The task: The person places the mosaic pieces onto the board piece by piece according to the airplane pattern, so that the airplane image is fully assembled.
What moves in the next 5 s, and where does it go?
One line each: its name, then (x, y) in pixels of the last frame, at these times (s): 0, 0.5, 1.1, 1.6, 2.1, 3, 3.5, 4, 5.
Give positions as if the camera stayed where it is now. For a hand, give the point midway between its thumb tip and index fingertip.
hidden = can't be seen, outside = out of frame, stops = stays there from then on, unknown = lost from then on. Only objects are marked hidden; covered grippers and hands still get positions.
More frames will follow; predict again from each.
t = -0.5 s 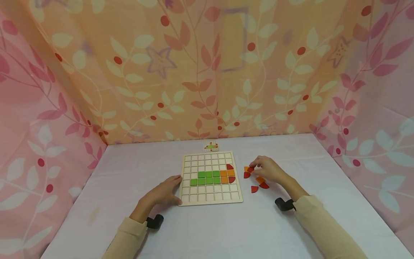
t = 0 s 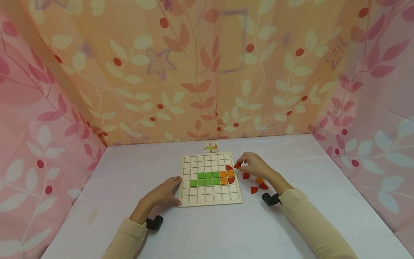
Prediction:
red quarter-circle mosaic piece: (237, 166) (224, 164) (209, 168) (196, 172) (193, 175) stops
right hand: (236, 168) (223, 166) (207, 170) (193, 174) (191, 177) (196, 172) (218, 164) (234, 169) (250, 186)

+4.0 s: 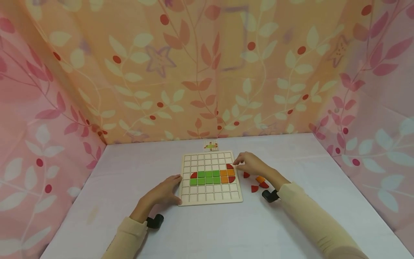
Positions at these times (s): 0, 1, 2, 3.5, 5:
red quarter-circle mosaic piece: (246, 175) (246, 175) (249, 175) (254, 174) (238, 172)
right hand: (234, 168) (250, 185) (245, 179) (252, 179) (236, 174)

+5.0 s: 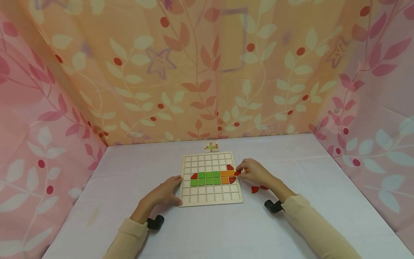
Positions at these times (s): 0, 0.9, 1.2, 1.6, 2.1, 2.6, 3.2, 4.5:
red quarter-circle mosaic piece: (238, 173) (214, 172) (205, 173) (193, 178) (187, 180) stops
right hand: (236, 175) (212, 174) (202, 175) (191, 180) (185, 183) (184, 185) (184, 186) (211, 173)

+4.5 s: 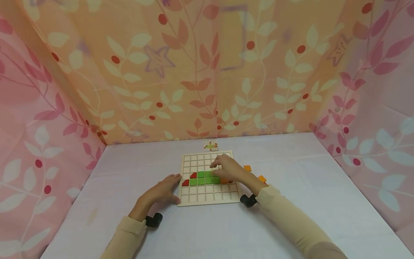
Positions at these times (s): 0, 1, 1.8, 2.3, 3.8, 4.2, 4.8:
orange square mosaic piece: (247, 168) hidden (247, 167) (247, 168) (233, 164) (220, 163) (210, 166)
right hand: (210, 172) (240, 167) (246, 170) (246, 170) (231, 166) (218, 166) (207, 168)

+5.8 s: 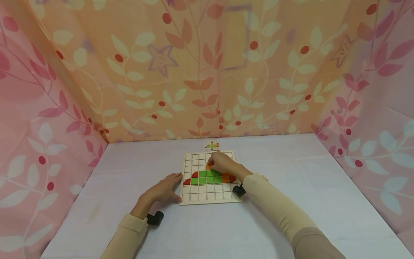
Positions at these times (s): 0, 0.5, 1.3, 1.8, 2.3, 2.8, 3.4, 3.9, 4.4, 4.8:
red quarter-circle mosaic piece: (266, 186) (266, 186) (266, 186) (266, 186) (264, 186) (266, 184) (270, 184) (274, 183) (280, 186) (282, 186)
right hand: (207, 167) (217, 163) (242, 170) (253, 182) (259, 188) (263, 190) (267, 190) (271, 187) (277, 186) (280, 189)

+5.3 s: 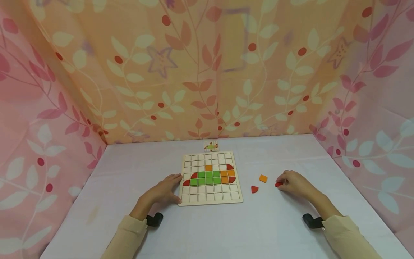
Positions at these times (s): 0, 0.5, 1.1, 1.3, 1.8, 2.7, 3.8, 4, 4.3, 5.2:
red quarter-circle mosaic piece: (279, 184) (279, 184) (279, 183) (277, 183) (268, 175) (247, 161) (216, 159) (211, 159) (209, 160) (208, 162)
right hand: (278, 188) (278, 188) (278, 186) (277, 185) (267, 177) (245, 163) (214, 160) (210, 161) (207, 162) (206, 163)

